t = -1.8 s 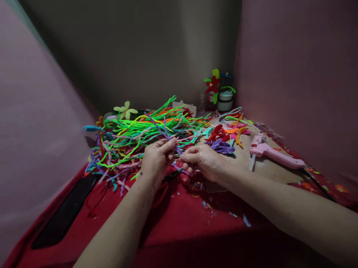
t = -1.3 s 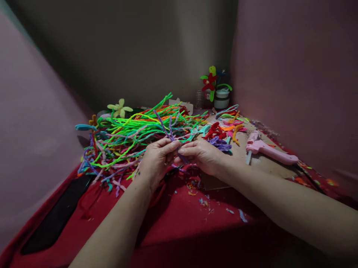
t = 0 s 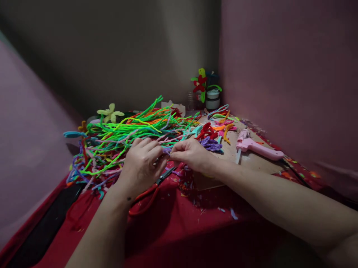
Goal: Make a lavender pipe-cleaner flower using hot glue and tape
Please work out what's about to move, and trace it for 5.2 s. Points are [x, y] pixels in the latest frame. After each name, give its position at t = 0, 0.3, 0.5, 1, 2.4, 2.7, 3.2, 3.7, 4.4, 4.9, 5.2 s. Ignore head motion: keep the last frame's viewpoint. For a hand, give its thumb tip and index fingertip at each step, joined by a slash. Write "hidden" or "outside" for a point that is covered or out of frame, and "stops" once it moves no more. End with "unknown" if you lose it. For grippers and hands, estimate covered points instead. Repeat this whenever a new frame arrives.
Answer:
lavender pipe cleaner: [167, 150] [165, 157] [165, 149] [167, 147] [166, 153] [167, 150] [170, 140] [168, 141] [171, 144] [174, 146] [174, 144]
right hand: [172, 157]/[174, 164] [171, 159]/[172, 166] [171, 150]/[171, 158] [171, 158]/[173, 166] [166, 159]/[172, 165] [167, 155]/[173, 160] [173, 142]/[177, 146] [172, 151]/[179, 150] [175, 154]/[179, 153] [175, 154]/[180, 154] [172, 152]/[181, 153]

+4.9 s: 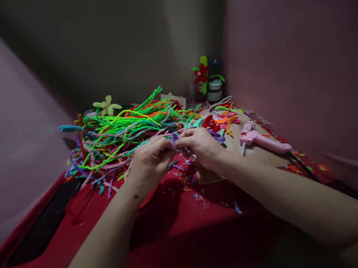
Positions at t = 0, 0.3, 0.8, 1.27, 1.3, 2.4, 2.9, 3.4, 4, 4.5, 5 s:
lavender pipe cleaner: [174, 139] [174, 137] [173, 138] [176, 137] [177, 137] [165, 129] [165, 132] [165, 134] [173, 136] [175, 144] [175, 141]
left hand: [178, 152]/[177, 152] [174, 144]/[174, 151] [177, 147]/[170, 149] [184, 152]/[176, 147] [184, 152]/[177, 148] [168, 141]/[165, 144] [171, 145]/[167, 145] [170, 146]/[170, 142] [178, 147]/[177, 145] [175, 151]/[171, 154] [169, 144]/[168, 143]
right hand: [175, 147]/[181, 147] [172, 145]/[181, 146] [173, 147]/[180, 148] [175, 139]/[179, 141] [175, 139]/[179, 141] [171, 136]/[175, 140] [170, 138]/[175, 140] [169, 143]/[172, 144] [168, 140]/[171, 139] [167, 143]/[175, 144] [169, 140]/[171, 143]

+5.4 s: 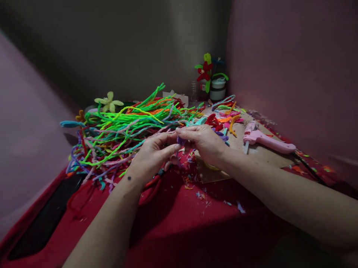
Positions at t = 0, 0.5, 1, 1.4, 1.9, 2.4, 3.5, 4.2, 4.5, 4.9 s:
lavender pipe cleaner: [180, 141] [182, 144] [176, 137] [173, 136] [174, 149] [170, 142] [172, 141] [171, 143] [171, 141] [172, 137]
left hand: [183, 147]/[183, 144] [185, 155]/[179, 159] [180, 149]/[179, 150] [173, 138]/[172, 131] [173, 141]/[171, 145] [169, 136]/[168, 141] [179, 145]/[175, 145] [176, 150]/[174, 144] [175, 149]/[170, 139] [177, 142]/[172, 138]
right hand: [174, 130]/[180, 143] [177, 130]/[179, 137] [176, 134]/[179, 139] [173, 140]/[177, 149] [168, 147]/[178, 157] [174, 148]/[172, 154] [179, 148]/[177, 148] [180, 147]/[176, 152] [177, 148]/[177, 150] [176, 147]/[179, 148]

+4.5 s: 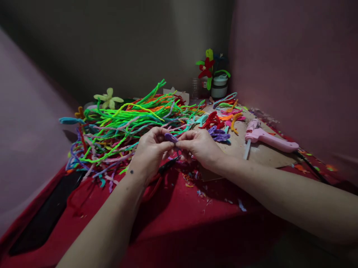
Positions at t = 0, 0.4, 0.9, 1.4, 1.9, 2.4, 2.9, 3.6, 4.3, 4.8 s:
lavender pipe cleaner: [172, 138] [173, 135] [174, 141] [175, 143] [174, 139] [173, 148] [176, 145] [176, 140] [182, 128] [187, 124]
left hand: [176, 146]/[171, 136] [178, 140]/[173, 135] [177, 138]/[174, 139] [176, 139]/[176, 138] [178, 140]/[174, 145] [176, 138]/[172, 141] [174, 134]/[171, 141] [162, 147]/[163, 154] [191, 143]/[184, 149] [190, 140]/[189, 145]
right hand: [177, 146]/[178, 147] [176, 144]/[180, 146] [174, 147]/[180, 151] [172, 149]/[180, 152] [179, 146]/[183, 156] [171, 148]/[178, 155] [170, 151]/[181, 153] [173, 144]/[181, 151] [177, 132]/[183, 137] [181, 127]/[186, 133]

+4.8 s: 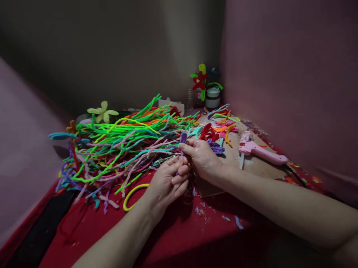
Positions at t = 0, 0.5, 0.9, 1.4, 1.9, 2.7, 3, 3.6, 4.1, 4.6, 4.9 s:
lavender pipe cleaner: [183, 142] [186, 143] [179, 151] [175, 156] [173, 160] [171, 165] [172, 166] [176, 161] [176, 163] [176, 156] [183, 151]
left hand: [187, 159]/[186, 163] [190, 161]/[189, 168] [174, 156]/[173, 157] [177, 160]/[177, 158] [176, 165]/[178, 162] [175, 170]/[175, 165] [175, 173]/[175, 167] [176, 166]/[175, 164] [178, 161]/[179, 159] [167, 150]/[171, 154] [167, 149]/[173, 154]
right hand: [178, 145]/[184, 151] [180, 145]/[185, 152] [175, 158]/[183, 166] [176, 165]/[182, 169] [180, 166]/[175, 168] [173, 174]/[176, 171] [172, 176]/[178, 172] [171, 170]/[177, 168] [172, 174]/[179, 175] [173, 164]/[180, 168] [177, 158]/[179, 158]

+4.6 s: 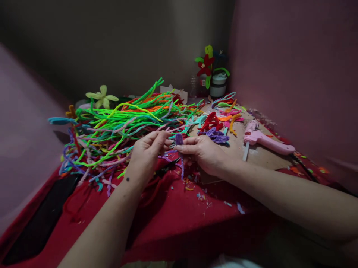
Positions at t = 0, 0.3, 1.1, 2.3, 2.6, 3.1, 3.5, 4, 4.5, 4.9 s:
lavender pipe cleaner: [179, 142] [185, 137] [185, 140] [187, 140] [186, 139] [190, 137] [190, 133] [190, 133] [178, 132] [206, 131]
left hand: [169, 135]/[173, 140] [169, 133]/[175, 140] [180, 155]/[185, 154] [177, 152]/[178, 153] [181, 151]/[183, 165] [181, 152]/[181, 160] [186, 152]/[185, 162] [188, 154]/[188, 162] [178, 142]/[176, 147] [207, 136]/[203, 138]
right hand: [176, 150]/[183, 154] [179, 144]/[182, 144] [179, 147]/[189, 152] [179, 145]/[185, 150] [181, 148]/[184, 153] [183, 140]/[185, 146] [185, 134]/[191, 146] [184, 134]/[187, 138] [178, 154]/[179, 159] [165, 184]/[176, 184]

